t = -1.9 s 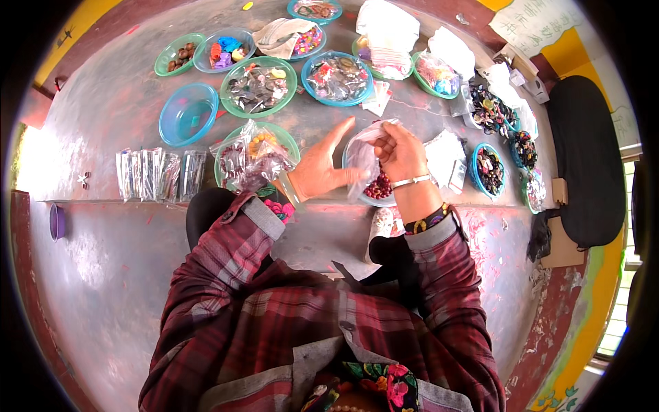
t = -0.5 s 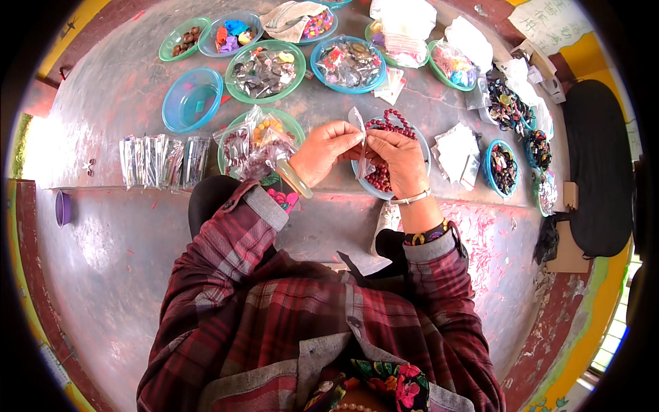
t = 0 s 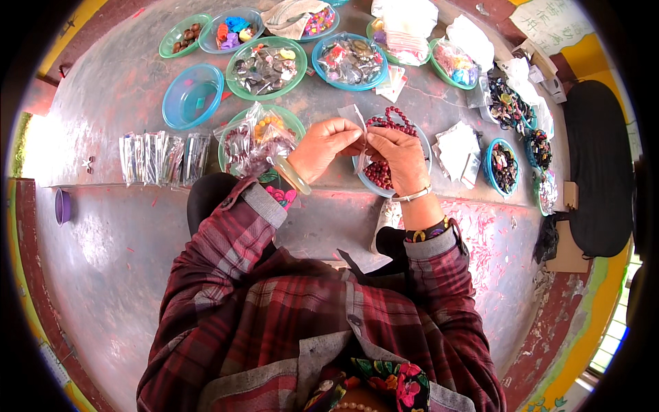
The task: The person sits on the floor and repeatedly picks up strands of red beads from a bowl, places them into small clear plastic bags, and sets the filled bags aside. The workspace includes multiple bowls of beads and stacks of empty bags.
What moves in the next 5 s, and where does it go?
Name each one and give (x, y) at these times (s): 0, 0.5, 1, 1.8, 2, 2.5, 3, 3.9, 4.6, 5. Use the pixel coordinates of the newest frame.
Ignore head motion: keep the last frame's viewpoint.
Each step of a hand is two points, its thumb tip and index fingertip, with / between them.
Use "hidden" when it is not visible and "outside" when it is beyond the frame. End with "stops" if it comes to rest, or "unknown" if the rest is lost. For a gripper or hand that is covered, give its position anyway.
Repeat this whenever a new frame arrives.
small clear zip bag: (357, 136) (357, 134) (353, 131) (356, 128) (365, 137) (350, 149) (355, 147) (355, 147) (364, 153) (360, 150)
dark red bead bracelet: hidden hidden hidden hidden hidden hidden hidden (422, 143) (374, 136) (365, 146)
left hand: (354, 132)/(363, 134) (356, 135)/(362, 136) (354, 138)/(359, 140) (353, 142)/(356, 143) (349, 135)/(351, 136) (332, 139)/(347, 118) (345, 155)/(347, 152) (339, 137)/(332, 139) (347, 139)/(342, 144) (350, 142)/(347, 144)
right hand: (372, 134)/(366, 131) (368, 139)/(365, 135) (364, 143)/(362, 136) (373, 141)/(367, 139) (383, 134)/(381, 137) (358, 153)/(363, 155) (374, 149)/(377, 150) (429, 146)/(432, 145) (396, 143)/(395, 129) (381, 151)/(381, 146)

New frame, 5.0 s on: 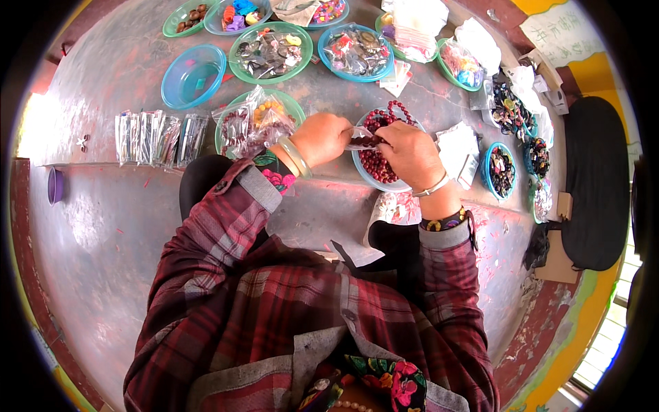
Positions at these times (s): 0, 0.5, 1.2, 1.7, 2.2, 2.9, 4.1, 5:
small clear zip bag: (361, 140) (354, 142) (356, 126) (359, 130) (364, 130) (358, 124) (354, 144) (357, 143)
dark red bead bracelet: hidden hidden hidden hidden hidden hidden (412, 121) (364, 137)
left hand: (352, 132)/(348, 134) (351, 134)/(347, 139) (347, 113)/(352, 117) (348, 113)/(353, 119) (351, 120)/(351, 125) (340, 121)/(339, 117) (343, 130)/(340, 132) (350, 130)/(346, 131)
right hand: (383, 143)/(383, 138) (365, 145)/(364, 138) (386, 133)/(386, 131) (384, 130)/(383, 132) (392, 131)/(393, 124) (419, 120)/(419, 117) (422, 124)/(422, 117) (378, 137)/(376, 133)

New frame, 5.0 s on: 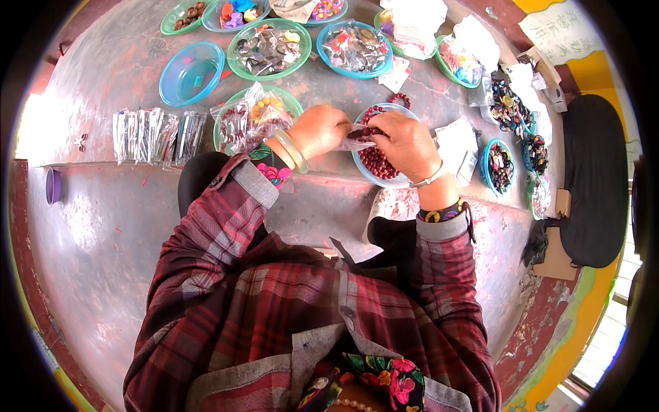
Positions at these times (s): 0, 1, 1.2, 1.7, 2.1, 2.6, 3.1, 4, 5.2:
small clear zip bag: (357, 139) (353, 131) (359, 125) (366, 108) (366, 113) (368, 103) (350, 112) (267, 123) hidden
dark red bead bracelet: (364, 133) (356, 134) (357, 132) (366, 106) (366, 113) (370, 110) (349, 121) hidden hidden
left hand: (350, 126)/(346, 127) (345, 106)/(348, 116) (338, 93)/(346, 105) (360, 121)/(377, 105) (360, 122)/(374, 106) (350, 94)/(362, 94) (331, 83)/(353, 94) (230, 111)/(241, 103) (300, 92)/(309, 87)
right hand: (378, 133)/(376, 129) (388, 131)/(387, 99) (365, 149)/(355, 118) (384, 105)/(377, 93) (403, 97)/(387, 90) (405, 95)/(382, 91) (399, 90)/(380, 86) (389, 89)/(371, 93) (473, 162)/(470, 161)

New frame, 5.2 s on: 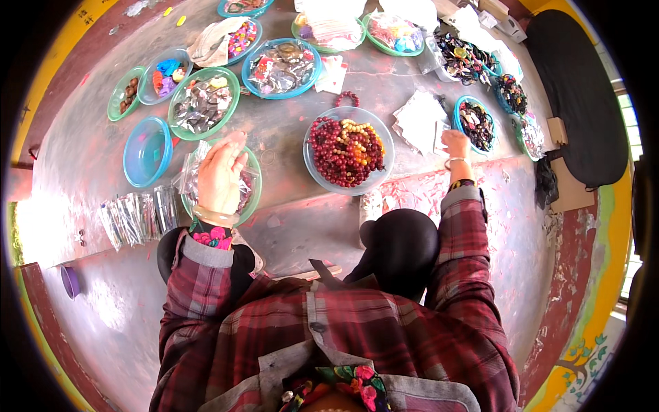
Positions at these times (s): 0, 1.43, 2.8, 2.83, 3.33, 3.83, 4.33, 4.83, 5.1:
small clear zip bag: hidden (423, 100) (279, 156) (278, 156) (279, 149) (275, 168) (261, 197) (267, 197) (273, 202)
left hand: (224, 147)/(232, 136) (271, 150)/(280, 146) (270, 151)/(281, 148) (269, 151)/(281, 147) (267, 153)/(276, 151) (258, 155)/(255, 144) (258, 173)/(258, 163) (258, 180)/(254, 178) (261, 170)/(256, 173)
right hand: (441, 130)/(439, 130) (421, 104)/(420, 105) (283, 147)/(281, 146) (283, 148)/(281, 146) (291, 149)/(293, 149) (295, 151)/(296, 148) (362, 99)/(366, 92) (361, 94)/(365, 90) (364, 83)/(365, 79)

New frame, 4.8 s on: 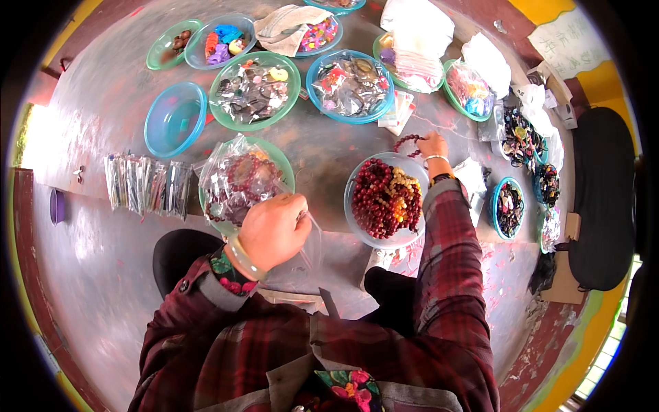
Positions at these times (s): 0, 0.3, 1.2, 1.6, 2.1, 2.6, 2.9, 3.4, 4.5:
small clear zip bag: (307, 239) (309, 242) (339, 235) (348, 230) (343, 220) (341, 218) (340, 223) (340, 221) (337, 204)
dark red bead bracelet: (410, 146) (427, 154) (308, 264) hidden hidden hidden hidden hidden hidden
left hand: (302, 216)/(299, 213) (307, 205)/(301, 204) (335, 203)/(336, 206) (340, 201)/(346, 205) (327, 190)/(336, 195) (329, 196)/(336, 196) (325, 192)/(325, 186) (324, 190)/(329, 191) (316, 186)/(318, 183)
right hand: (420, 142)/(424, 138) (434, 141)/(436, 136) (352, 227)/(352, 213) (361, 220)/(366, 194) (356, 229)/(370, 185) (357, 228)/(359, 224) (362, 230)/(365, 226) (370, 225)/(368, 215) (412, 190)/(416, 183)

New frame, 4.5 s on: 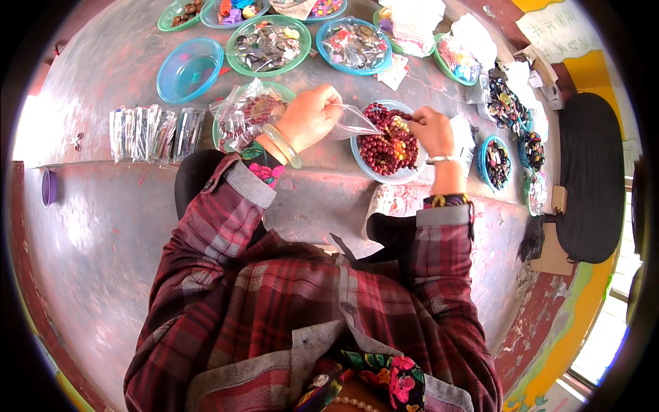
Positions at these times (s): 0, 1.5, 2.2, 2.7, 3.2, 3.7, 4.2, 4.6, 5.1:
small clear zip bag: (352, 122) (351, 140) (347, 142) (346, 116) (348, 119) (359, 119) (360, 126) (391, 100) (367, 104)
dark red bead bracelet: (399, 118) (352, 138) (350, 138) (369, 117) (364, 118) (355, 124) (347, 144) (370, 108) (356, 100)
left hand: (335, 106)/(336, 105) (352, 122)/(358, 124) (349, 117)/(359, 119) (339, 89)/(351, 94) (339, 91)/(351, 94) (343, 97)/(354, 99) (333, 79)/(347, 82) (360, 107)/(373, 89) (350, 98)/(355, 89)
right hand: (411, 123)/(413, 119) (364, 132)/(367, 129) (353, 133)/(355, 127) (384, 121)/(378, 118) (372, 120)/(369, 121) (399, 107)/(393, 102) (368, 130)/(362, 110) (408, 95)/(391, 87) (392, 103)/(382, 89)

